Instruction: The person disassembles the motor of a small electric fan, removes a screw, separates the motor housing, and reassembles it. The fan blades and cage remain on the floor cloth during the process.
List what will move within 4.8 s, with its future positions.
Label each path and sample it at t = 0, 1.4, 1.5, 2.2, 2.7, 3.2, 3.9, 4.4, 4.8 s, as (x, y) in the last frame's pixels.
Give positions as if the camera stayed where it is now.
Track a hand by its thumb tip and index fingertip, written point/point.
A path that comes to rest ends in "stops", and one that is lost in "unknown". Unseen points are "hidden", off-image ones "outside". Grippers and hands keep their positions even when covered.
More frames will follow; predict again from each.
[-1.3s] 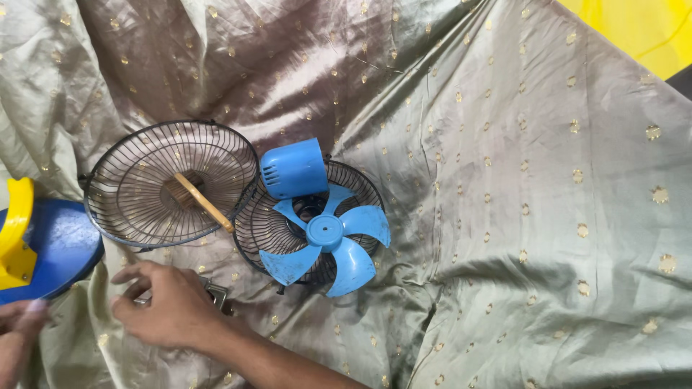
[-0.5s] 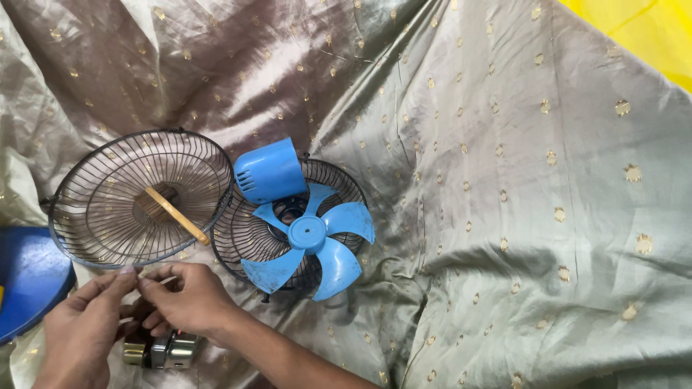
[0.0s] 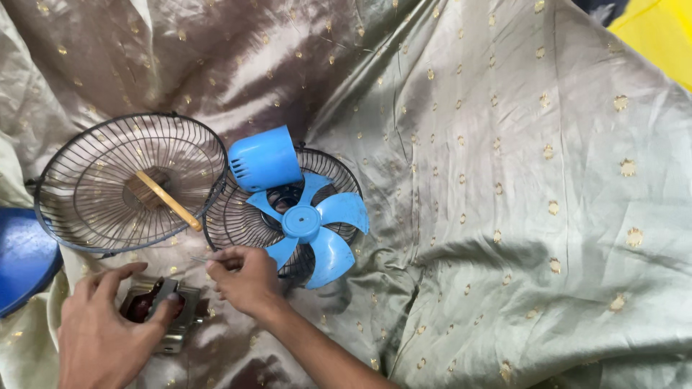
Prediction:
metal fan motor: (160, 313) (145, 292) (146, 289) (135, 281) (136, 280) (133, 285) (135, 288) (141, 301) (135, 302)
long metal screw: (211, 259) (185, 279) (184, 280) (171, 281) stops
left hand: (171, 305)/(139, 268) (189, 314)/(140, 267) (188, 314)/(140, 267) (182, 321)/(161, 260) (185, 319)/(160, 273) (187, 314)/(161, 278) (189, 316)/(163, 274) (149, 289)/(156, 272) (145, 292)/(156, 279)
right hand: (208, 267)/(211, 264) (191, 281)/(197, 279) (187, 280)/(194, 278) (179, 281)/(193, 280) (186, 286)/(197, 284) (185, 289)/(199, 279) (180, 287)/(189, 278) (179, 286)/(173, 274) (174, 288)/(180, 281)

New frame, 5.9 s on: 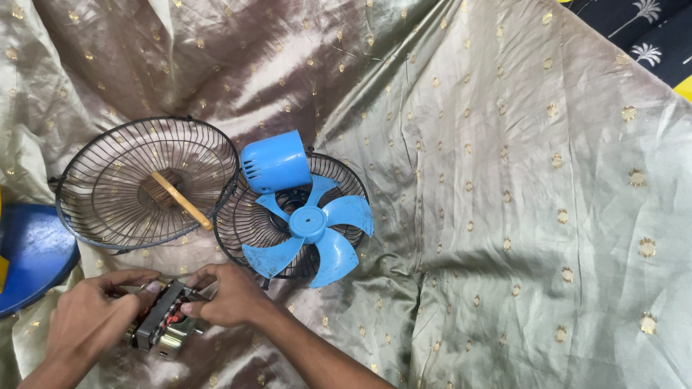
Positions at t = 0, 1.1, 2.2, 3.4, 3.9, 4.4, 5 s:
long metal screw: (192, 292) (194, 289) (204, 299) hidden hidden hidden (215, 315)
left hand: (149, 292)/(145, 281) (154, 289)/(152, 273) (190, 302)/(175, 273) (153, 284)/(131, 266) (197, 326)/(134, 273) (182, 347)/(97, 298) (203, 328)/(157, 269)
right hand: (183, 314)/(193, 287) (195, 289)/(205, 294) (217, 296)/(217, 309) (219, 290)/(222, 308) (215, 303)/(227, 289) (188, 309)/(173, 271) (172, 284)/(186, 282)

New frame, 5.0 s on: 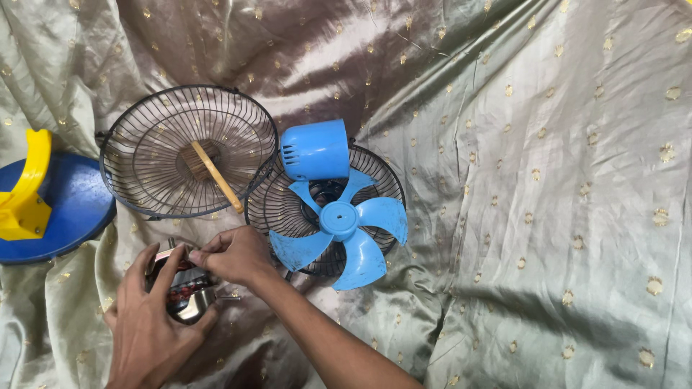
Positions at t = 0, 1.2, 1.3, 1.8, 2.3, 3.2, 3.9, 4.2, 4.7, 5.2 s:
metal fan motor: (182, 284) (160, 244) (163, 238) (157, 241) (137, 227) (132, 208) (143, 211) (172, 211) (152, 211) (143, 210)
left hand: (217, 312)/(180, 244) (92, 214)/(143, 219) (97, 197)/(137, 208) (100, 185)/(160, 188) (65, 188)/(113, 186) (90, 189)/(92, 150) (81, 173)/(130, 179) (154, 208)/(155, 165) (150, 199)/(141, 177) (130, 195)/(136, 176)
right hand: (192, 258)/(205, 258) (150, 216)/(183, 191) (183, 191)/(188, 191) (214, 199)/(189, 211) (137, 235)/(184, 177) (166, 179)/(178, 158) (176, 203)/(215, 160) (212, 176)/(216, 174) (203, 174)/(205, 181) (167, 194)/(203, 166)

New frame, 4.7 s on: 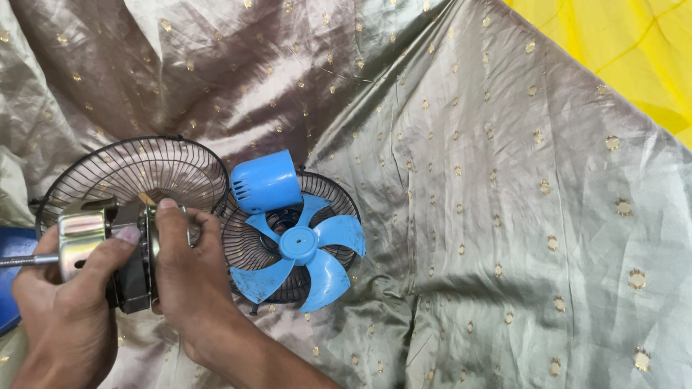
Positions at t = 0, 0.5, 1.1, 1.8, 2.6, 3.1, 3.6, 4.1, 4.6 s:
metal fan motor: (124, 253) (115, 251) (143, 237) (155, 239) (116, 239) (114, 242) (134, 244) (132, 237) (137, 236)
left hand: (121, 242)/(110, 225) (102, 241)/(106, 225) (104, 221)/(131, 209) (130, 232)/(146, 214) (73, 225)/(106, 198) (91, 231)/(107, 216) (139, 249)/(108, 204) (108, 218)/(128, 210) (113, 212)/(127, 206)
right hand: (167, 211)/(171, 219) (136, 229)/(167, 205) (128, 273)/(178, 190) (145, 256)/(196, 183) (142, 223)/(181, 184) (157, 195)/(167, 188) (184, 185)/(165, 205) (170, 205)/(190, 177) (153, 206)/(184, 178)

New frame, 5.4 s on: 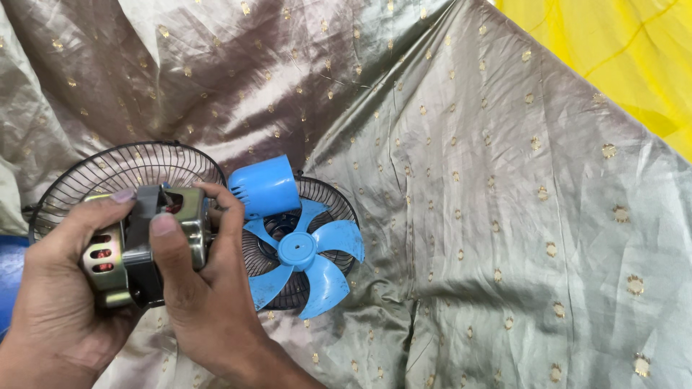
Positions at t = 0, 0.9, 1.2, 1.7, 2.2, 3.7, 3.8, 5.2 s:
metal fan motor: (144, 243) (158, 249) (138, 244) (139, 247) (164, 239) (125, 240) (119, 238) (151, 235)
left hand: (117, 198)/(131, 204) (157, 234)/(138, 208) (111, 195)/(121, 201) (106, 228)/(111, 200) (126, 222)/(112, 202) (128, 240)/(81, 197) (118, 239)/(69, 191) (108, 235)/(77, 185)
right hand: (163, 221)/(192, 192) (200, 207)/(186, 225) (131, 276)/(186, 209) (135, 252)/(185, 202) (154, 236)/(202, 197) (126, 250)/(184, 194) (114, 250)/(181, 191) (160, 205)/(180, 178)

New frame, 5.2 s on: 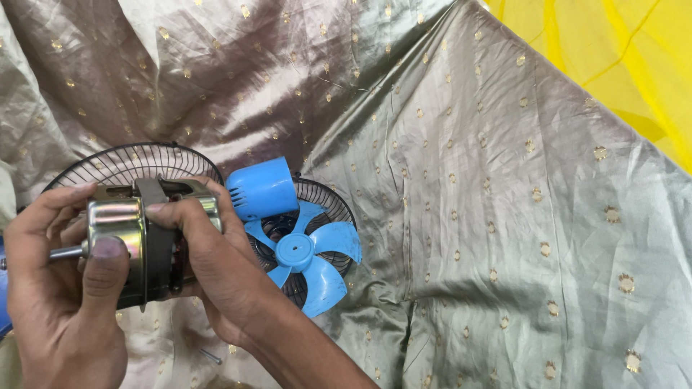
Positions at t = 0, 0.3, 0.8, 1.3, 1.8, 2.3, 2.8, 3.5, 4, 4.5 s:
metal fan motor: (151, 240) (154, 242) (152, 246) (153, 242) (184, 222) (190, 221) (185, 223) (154, 224) (90, 254) (71, 307)
left hand: (110, 239)/(79, 189) (104, 239)/(81, 201) (114, 248)/(77, 209) (115, 250)/(78, 204) (149, 228)/(130, 179) (154, 234)/(145, 188) (217, 256)/(139, 188) (219, 259)/(103, 193) (136, 275)/(67, 225) (57, 327)/(70, 289)
right hand: (161, 210)/(180, 183) (160, 225)/(181, 186) (172, 220)/(179, 200) (168, 220)/(182, 191) (186, 206)/(215, 181) (188, 205)/(224, 184) (188, 200)/(222, 180) (176, 188)/(199, 167) (128, 211)/(151, 165) (205, 312)/(207, 300)

